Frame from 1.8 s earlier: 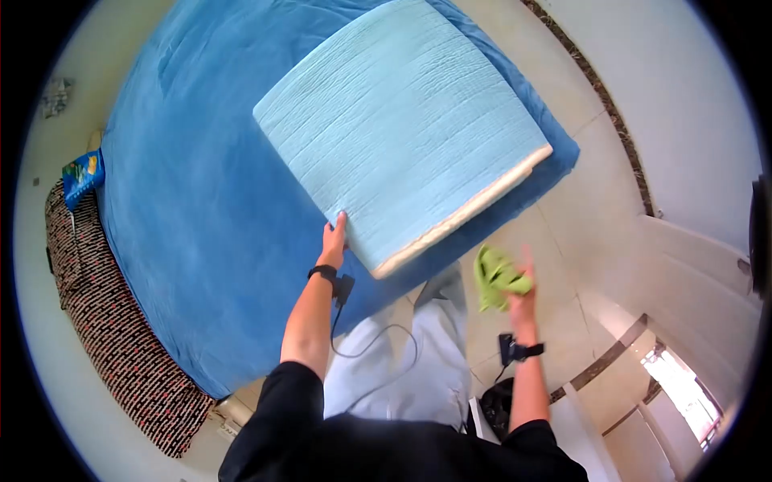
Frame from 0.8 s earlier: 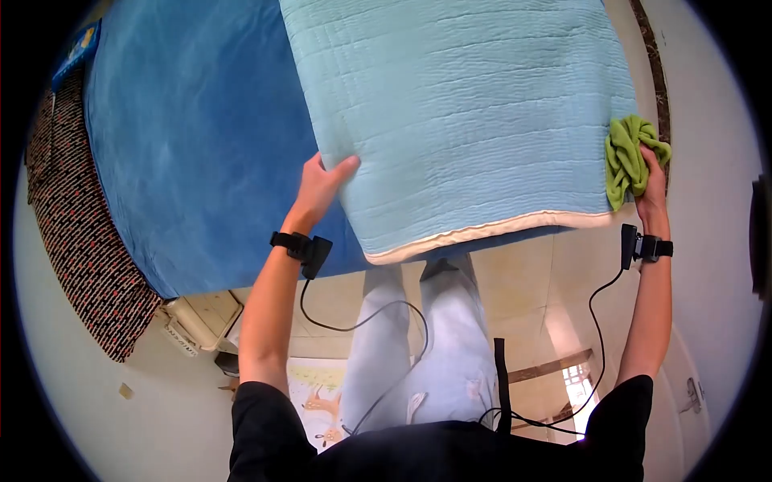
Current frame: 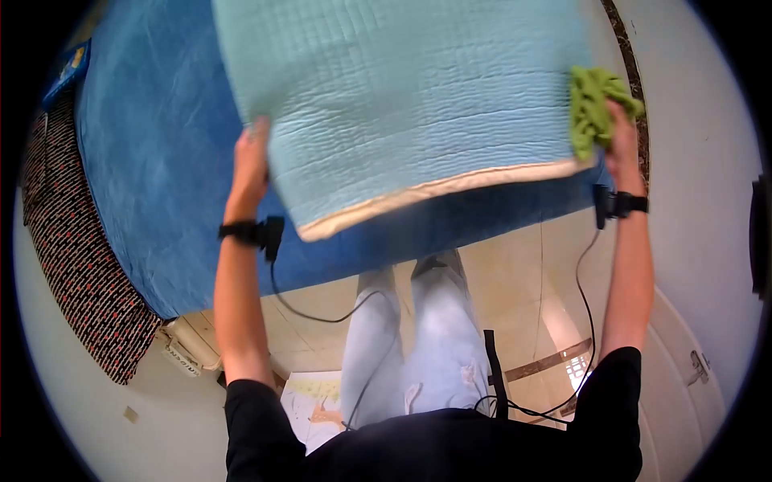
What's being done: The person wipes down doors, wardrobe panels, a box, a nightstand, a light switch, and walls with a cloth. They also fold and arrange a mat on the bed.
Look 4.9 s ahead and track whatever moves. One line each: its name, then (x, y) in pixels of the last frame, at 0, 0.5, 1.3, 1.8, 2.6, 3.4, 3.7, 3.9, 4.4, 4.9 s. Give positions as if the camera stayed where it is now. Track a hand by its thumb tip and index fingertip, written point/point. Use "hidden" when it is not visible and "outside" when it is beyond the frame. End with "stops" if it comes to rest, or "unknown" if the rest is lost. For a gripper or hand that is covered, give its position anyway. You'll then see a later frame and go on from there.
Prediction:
light blue folded quilted mat: (404, 78) (405, 85) (404, 105) (400, 115) (394, 66) stops
green cleaning cloth: (597, 108) (468, 184) (288, 287) (409, 219) (468, 329) (641, 402) (683, 404) (685, 387) (678, 411) (681, 410)
left hand: (262, 119)/(278, 129) (319, 186)/(318, 181) (329, 235)/(328, 222) (322, 221)/(319, 211) (342, 302)/(338, 284) (588, 407)/(592, 391) (656, 402)/(666, 388) (682, 387)/(690, 375) (679, 409)/(686, 411) (680, 404)/(687, 407)
right hand: (607, 99)/(599, 94) (471, 190)/(479, 173) (293, 302)/(286, 271) (419, 213)/(411, 203) (471, 329)/(471, 314) (637, 409)/(648, 394) (680, 409)/(690, 395) (684, 392)/(689, 381) (677, 408)/(679, 405) (677, 413)/(684, 413)

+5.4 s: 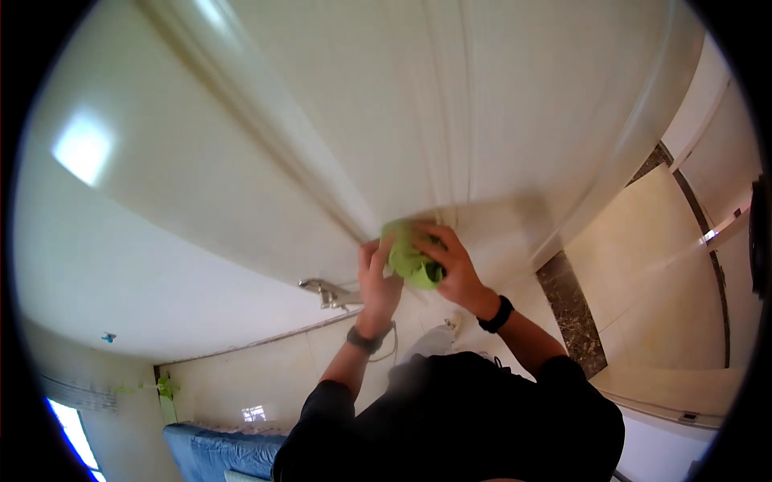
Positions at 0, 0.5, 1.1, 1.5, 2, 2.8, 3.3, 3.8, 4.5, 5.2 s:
green cleaning cloth: (414, 253) (461, 251) (563, 209) (622, 186) (633, 183) (645, 178) (651, 153) (661, 144) (665, 137) (662, 145)
left hand: (399, 261)/(393, 233) (438, 258)/(445, 231) (545, 219)/(551, 186) (608, 195)/(614, 167) (621, 184)/(631, 162) (631, 195)/(632, 172) (645, 157)/(645, 141) (653, 150)/(655, 131) (655, 140)/(657, 123) (653, 151)/(657, 132)
right hand: (417, 265)/(410, 238) (467, 253)/(460, 230) (563, 216)/(558, 189) (623, 193)/(619, 169) (627, 188)/(628, 170) (651, 175)/(648, 160) (650, 160)/(648, 139) (660, 147)/(659, 126) (663, 142)/(661, 121) (660, 146)/(660, 133)

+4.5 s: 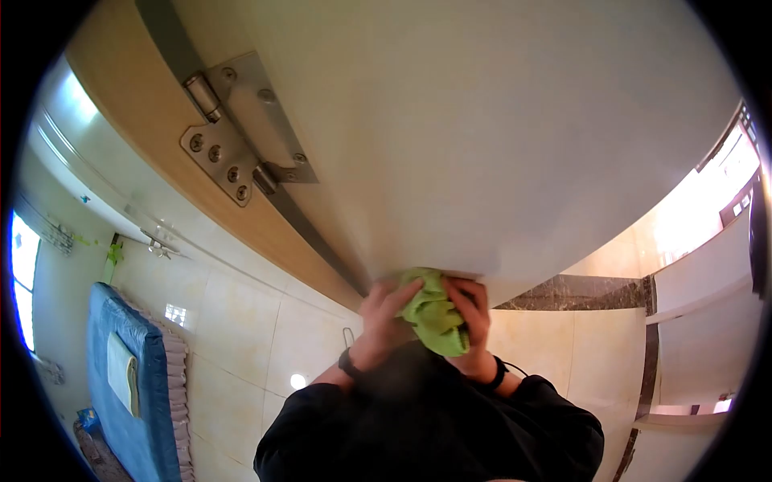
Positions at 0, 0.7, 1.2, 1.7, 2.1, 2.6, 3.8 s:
green cleaning cloth: (434, 312) (459, 318) (504, 321) (504, 322) (502, 322) (464, 323) hidden
left hand: (421, 302)/(417, 279) (439, 314)/(454, 293) (482, 309)/(501, 293) (479, 311)/(502, 291) (472, 310)/(497, 288) (447, 322)/(456, 305) unknown
right hand: (427, 317)/(442, 283) (457, 317)/(468, 297) (489, 312)/(512, 298) (493, 313)/(509, 300) (492, 318)/(513, 297) (462, 323)/(466, 306) unknown

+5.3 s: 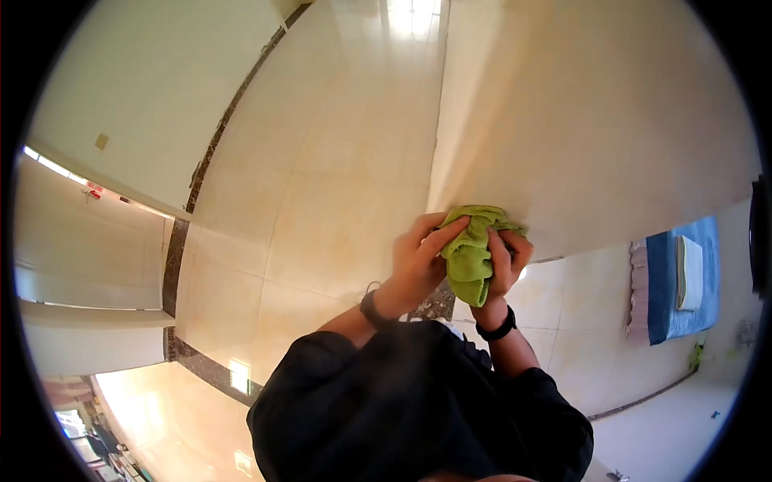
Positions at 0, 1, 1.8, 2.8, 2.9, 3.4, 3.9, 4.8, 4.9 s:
green cleaning cloth: (473, 249) (312, 179) (154, 166) (94, 174) (86, 174) (91, 179) stops
left hand: (455, 241)/(469, 217) (299, 187)/(304, 170) (156, 168)/(150, 166) (98, 179)/(91, 177) (89, 178)/(82, 176) (90, 184)/(86, 179) (81, 183)/(77, 176) stops
right hand: (469, 244)/(482, 227) (314, 190)/(314, 173) (155, 173)/(152, 163) (98, 172)/(91, 173) (91, 173)/(84, 174) (95, 181)/(91, 178) (86, 179)/(84, 175) (94, 184)/(92, 180) (94, 184)/(92, 179)

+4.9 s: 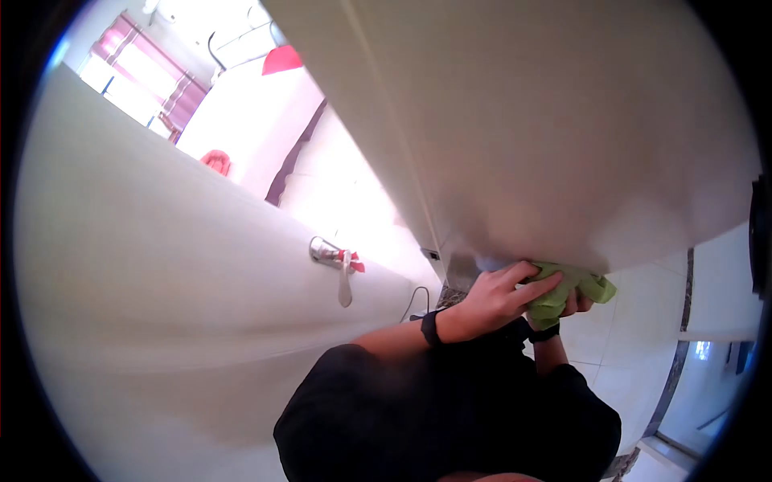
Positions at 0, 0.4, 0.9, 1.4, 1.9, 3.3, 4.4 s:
green cleaning cloth: (562, 290) (563, 293) (472, 273) (504, 277) (458, 288) (322, 465) (371, 476)
left hand: (528, 297)/(557, 275) (535, 296)/(566, 278) (446, 280)/(448, 253) (481, 281)/(486, 257) (445, 301)/(441, 280) (332, 470)/(311, 472) (380, 480)/(364, 477)
right hand: (529, 282)/(559, 276) (535, 280)/(562, 285) (454, 280)/(461, 263) (480, 281)/(510, 275) (456, 304)/(459, 283) (333, 462)/(312, 471) (388, 478)/(365, 481)

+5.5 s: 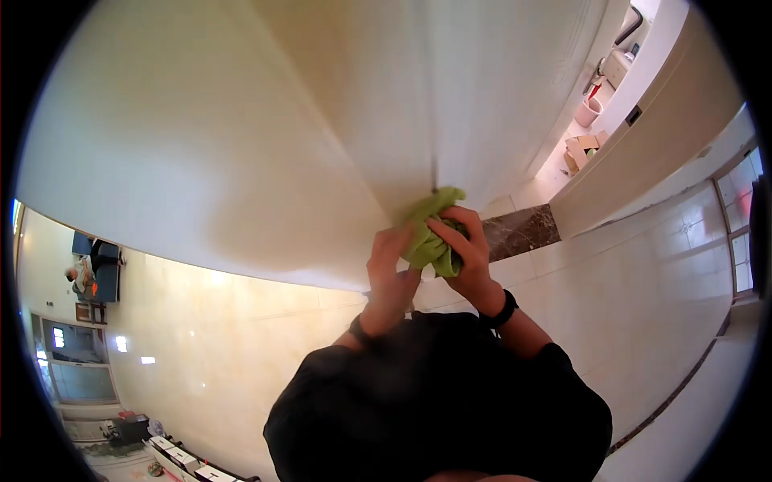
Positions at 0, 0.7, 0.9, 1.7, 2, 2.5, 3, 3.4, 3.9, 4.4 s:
green cleaning cloth: (432, 235) (428, 240) (426, 239) (383, 258) (310, 266) (302, 254) (223, 265) (252, 273) (251, 287) (195, 270)
left hand: (423, 248)/(411, 225) (416, 252)/(412, 222) (410, 253)/(405, 223) (376, 272)/(371, 246) (304, 278)/(293, 259) (296, 258)/(281, 242) (225, 273)/(207, 256) (243, 277)/(237, 265) (242, 291)/(243, 281) (199, 263)/(188, 253)
right hand: (432, 247)/(430, 223) (425, 246)/(433, 219) (421, 247)/(433, 219) (385, 274)/(384, 248) (318, 277)/(304, 256) (307, 262)/(297, 241) (228, 275)/(214, 259) (250, 281)/(246, 262) (249, 295)/(252, 277) (199, 265)/(194, 267)

